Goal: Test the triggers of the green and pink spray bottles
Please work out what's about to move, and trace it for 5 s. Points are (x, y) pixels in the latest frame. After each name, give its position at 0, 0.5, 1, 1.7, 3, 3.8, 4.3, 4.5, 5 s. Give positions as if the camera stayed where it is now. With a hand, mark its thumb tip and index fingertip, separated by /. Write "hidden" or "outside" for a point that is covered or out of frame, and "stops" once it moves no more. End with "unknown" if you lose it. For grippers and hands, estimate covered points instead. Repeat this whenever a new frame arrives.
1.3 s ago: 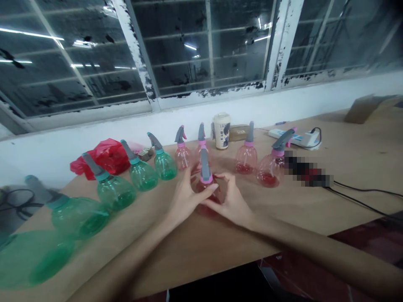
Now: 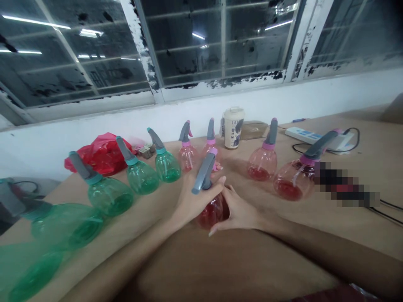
pink spray bottle with grey trigger head: (209, 198) (211, 199) (213, 206) (211, 202) (210, 202) stops
left hand: (222, 178)/(217, 177) (224, 181)/(220, 184) (233, 186)/(231, 170) (227, 181)/(226, 176) (224, 181)/(225, 177) (224, 181)/(223, 176) (220, 176)/(217, 181) (221, 177)/(218, 183) (221, 176)/(221, 178)
right hand: (212, 235)/(207, 182) (209, 237)/(208, 185) (210, 244)/(205, 194) (210, 244)/(208, 184) (211, 240)/(208, 187) (228, 222)/(211, 189) (221, 194)/(213, 189) stops

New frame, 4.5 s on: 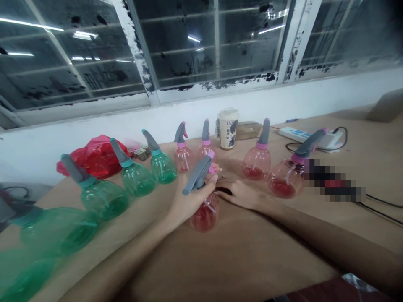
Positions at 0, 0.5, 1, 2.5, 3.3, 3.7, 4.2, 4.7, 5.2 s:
pink spray bottle with grey trigger head: (203, 200) (204, 200) (203, 201) (204, 199) (206, 201) (212, 191) (228, 161) (232, 153) (231, 156)
left hand: (216, 177)/(212, 183) (215, 176)/(215, 178) (214, 176)/(214, 180) (213, 177)/(211, 183) (216, 176)/(216, 169) (218, 166)/(218, 161) (234, 137)/(235, 134) (242, 129)/(232, 120) (238, 144)/(229, 124)
right hand: (217, 194)/(209, 189) (217, 193)/(210, 188) (217, 193)/(210, 189) (217, 193)/(210, 188) (217, 193)/(210, 188) (229, 200)/(221, 192) (300, 242)/(285, 225) (301, 246)/(286, 230) (299, 243)/(286, 228)

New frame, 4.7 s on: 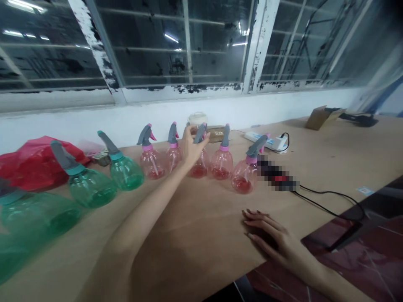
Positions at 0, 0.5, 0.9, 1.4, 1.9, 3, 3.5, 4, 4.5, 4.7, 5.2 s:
pink spray bottle with grey trigger head: (222, 158) (222, 158) (222, 158) (222, 158) (225, 155) (176, 215) (176, 204) (177, 212) stops
left hand: (209, 135)/(199, 127) (204, 149)/(195, 130) (203, 148)/(198, 135) (214, 150)/(211, 134) (233, 157)/(226, 144) (184, 217)/(165, 177) (183, 182)/(177, 170) (183, 187)/(178, 184) (183, 187)/(178, 188) (183, 188)/(177, 192) (182, 188)/(177, 192)
right hand: (253, 237)/(244, 225) (252, 235)/(243, 223) (252, 235)/(243, 224) (255, 205)/(265, 188) (244, 187)/(258, 169) (171, 255)/(175, 205) (171, 240)/(170, 192) (174, 249)/(173, 196) (175, 245)/(175, 198) (175, 245)/(175, 195) (174, 246)/(171, 195)

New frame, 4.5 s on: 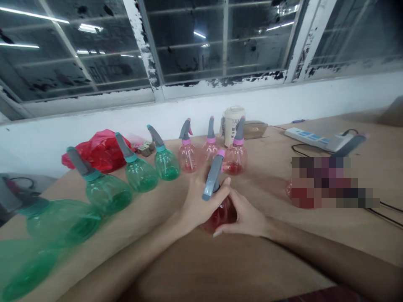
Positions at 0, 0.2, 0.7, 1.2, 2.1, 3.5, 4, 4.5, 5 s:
left hand: (227, 180)/(222, 181) (227, 181)/(221, 185) (227, 181)/(221, 185) (228, 180)/(222, 179) (228, 180)/(222, 179) (225, 183)/(225, 185) (227, 181)/(220, 189) stops
right hand: (215, 237)/(213, 191) (216, 237)/(213, 188) (216, 237)/(210, 187) (225, 241)/(209, 190) (224, 199)/(216, 188) (224, 203)/(217, 190) stops

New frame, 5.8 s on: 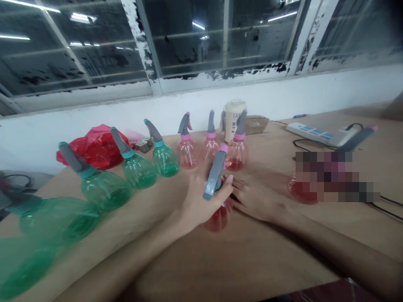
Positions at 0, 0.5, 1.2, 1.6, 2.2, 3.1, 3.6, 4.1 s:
pink spray bottle with grey trigger head: (216, 200) (216, 200) (214, 203) (215, 202) (238, 195) (266, 157) stops
pink spray bottle with grey trigger head: (316, 175) (316, 175) (316, 175) (316, 175) (316, 175) (316, 175) (316, 175) (329, 193)
left hand: (230, 178)/(223, 189) (229, 178)/(223, 189) (227, 179)/(225, 183) (230, 177)/(229, 170) (241, 192)/(227, 153) (222, 188)/(223, 183) (220, 187)/(222, 182) (221, 199)/(222, 192)
right hand: (226, 199)/(217, 186) (225, 200)/(217, 186) (228, 189)/(218, 186) (230, 207)/(221, 186) (231, 210)/(235, 182) (264, 159)/(271, 148) unknown

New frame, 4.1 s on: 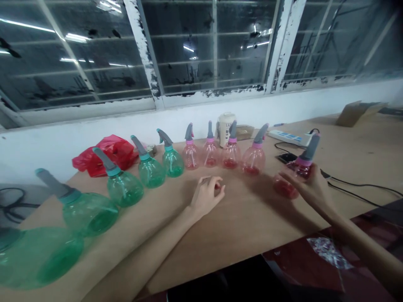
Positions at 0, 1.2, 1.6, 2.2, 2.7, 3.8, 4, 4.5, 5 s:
pink spray bottle with grey trigger head: (296, 174) (207, 191) stops
left hand: (222, 188)/(223, 182) (214, 171)/(213, 161) (214, 171)/(213, 166) (214, 170)/(215, 168) (213, 171)/(215, 168) (214, 169)/(215, 166) (214, 170)/(216, 165) (213, 171)/(216, 165) (215, 167)/(211, 175)
right hand: (283, 173)/(294, 165) (200, 223)/(201, 179) (205, 227)/(200, 180) stops

